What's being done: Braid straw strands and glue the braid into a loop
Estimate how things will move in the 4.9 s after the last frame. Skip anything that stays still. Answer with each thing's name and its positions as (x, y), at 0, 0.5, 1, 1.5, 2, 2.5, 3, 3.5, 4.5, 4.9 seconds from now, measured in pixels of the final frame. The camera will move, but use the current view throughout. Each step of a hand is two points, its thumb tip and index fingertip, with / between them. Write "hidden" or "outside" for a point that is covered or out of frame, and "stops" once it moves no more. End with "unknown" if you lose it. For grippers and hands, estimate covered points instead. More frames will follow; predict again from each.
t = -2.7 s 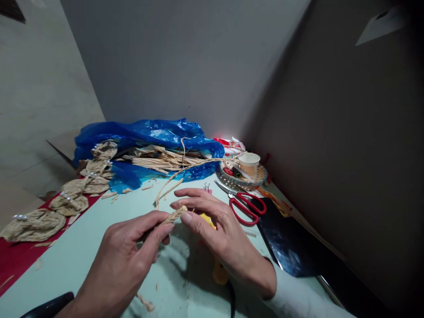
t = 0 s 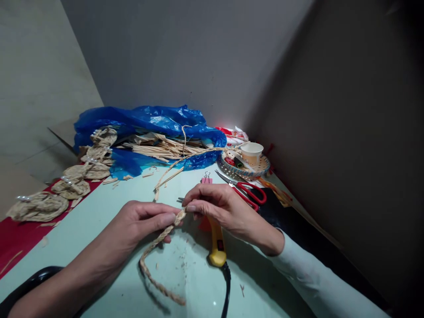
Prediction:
braided straw cord: (162, 235) (164, 236) (168, 241) (171, 205) (190, 204) (191, 212) (169, 245) (152, 213) (164, 203) (166, 206)
left hand: (184, 216)/(184, 224) (183, 213)/(182, 224) (173, 218)/(176, 233) (174, 207)/(169, 228) (192, 264)/(178, 264) (166, 295)/(156, 277) (189, 221)/(187, 228) (158, 190)/(161, 192) (175, 203)/(173, 207) (179, 211)/(173, 206)
right hand: (187, 206)/(187, 213) (185, 199)/(189, 198) (182, 197)/(188, 195) (207, 173)/(209, 169) (227, 158)/(225, 153) (223, 163)/(217, 159) (189, 191)/(189, 178) (158, 247)/(154, 232) (166, 216)/(173, 224) (163, 230)/(169, 235)

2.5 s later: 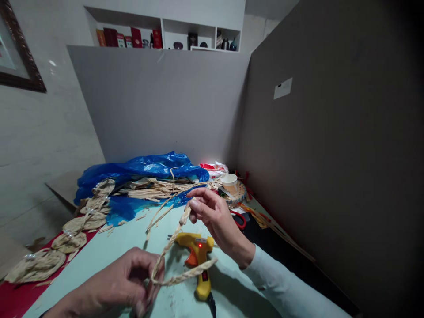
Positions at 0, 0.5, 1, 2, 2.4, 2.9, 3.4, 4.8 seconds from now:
braided straw cord: (171, 242) (155, 272) (142, 248) (152, 238) (154, 241) (154, 235) (160, 235) (162, 242)
left hand: outside/(145, 309) (170, 249)/(171, 258) (148, 228)/(151, 230) (159, 236)/(160, 242) (164, 243)/(160, 241) (162, 242)/(160, 243) (166, 243)/(162, 245) (172, 257)/(170, 247)
right hand: (189, 201)/(189, 197) (168, 224)/(170, 215) (146, 277)/(144, 264) (153, 249)/(159, 256) (151, 262)/(156, 267) (152, 251)/(163, 251) (153, 247)/(166, 250) (155, 245)/(161, 241)

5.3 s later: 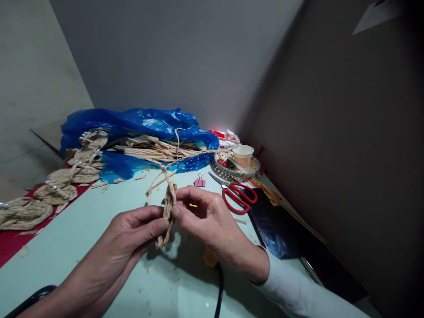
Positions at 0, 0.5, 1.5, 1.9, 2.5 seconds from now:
braided straw cord: (168, 212) (168, 209) (174, 203) (178, 201) (174, 206)
left hand: (179, 233)/(176, 210) (182, 236)/(178, 221) (169, 228)/(184, 236) (171, 223)/(180, 225) (173, 222)/(167, 251)
right hand: (170, 215)/(169, 209) (161, 220)/(170, 208) (153, 224)/(175, 209) (155, 218)/(174, 219) (167, 214)/(171, 210)

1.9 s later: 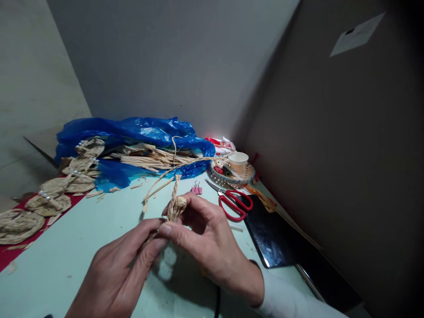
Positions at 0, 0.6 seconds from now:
left hand: (167, 233)/(176, 235) (169, 231)/(163, 262)
right hand: (152, 228)/(170, 229) (163, 225)/(167, 220)

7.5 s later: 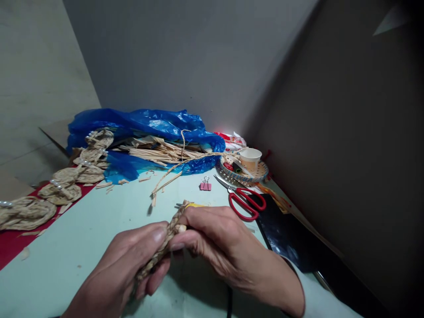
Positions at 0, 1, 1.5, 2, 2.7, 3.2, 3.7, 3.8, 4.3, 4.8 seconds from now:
braided straw cord: (162, 247) (182, 220) (178, 218) (179, 198) (171, 220) (170, 225) (169, 229) (170, 229) (176, 225) (169, 226)
left hand: (173, 227)/(165, 272) (183, 229)/(180, 242) unknown
right hand: (166, 237)/(184, 260) (189, 198)/(193, 203) (191, 200)/(194, 200) (204, 182)/(206, 184) (191, 204)/(196, 201) (177, 217)/(191, 180) (176, 217)/(192, 193) (176, 216)/(191, 192) (177, 216)/(191, 193) (175, 214)/(165, 216)

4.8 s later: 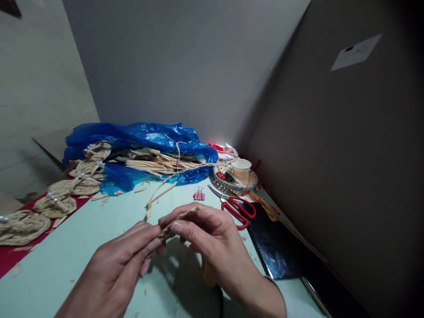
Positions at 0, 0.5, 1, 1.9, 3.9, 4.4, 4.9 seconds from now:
braided straw cord: (164, 235) (171, 235) (167, 236) (177, 248) (188, 246) (182, 244) (169, 275)
left hand: (161, 238)/(172, 244) (173, 236)/(175, 242) (173, 235)/(172, 244) (172, 239)/(179, 243) unknown
right hand: (170, 223)/(161, 225) (185, 210)/(181, 215) (184, 214)/(177, 218) (190, 222)/(192, 213) (195, 226)/(195, 219) (189, 227)/(188, 218) (183, 249)/(180, 241)

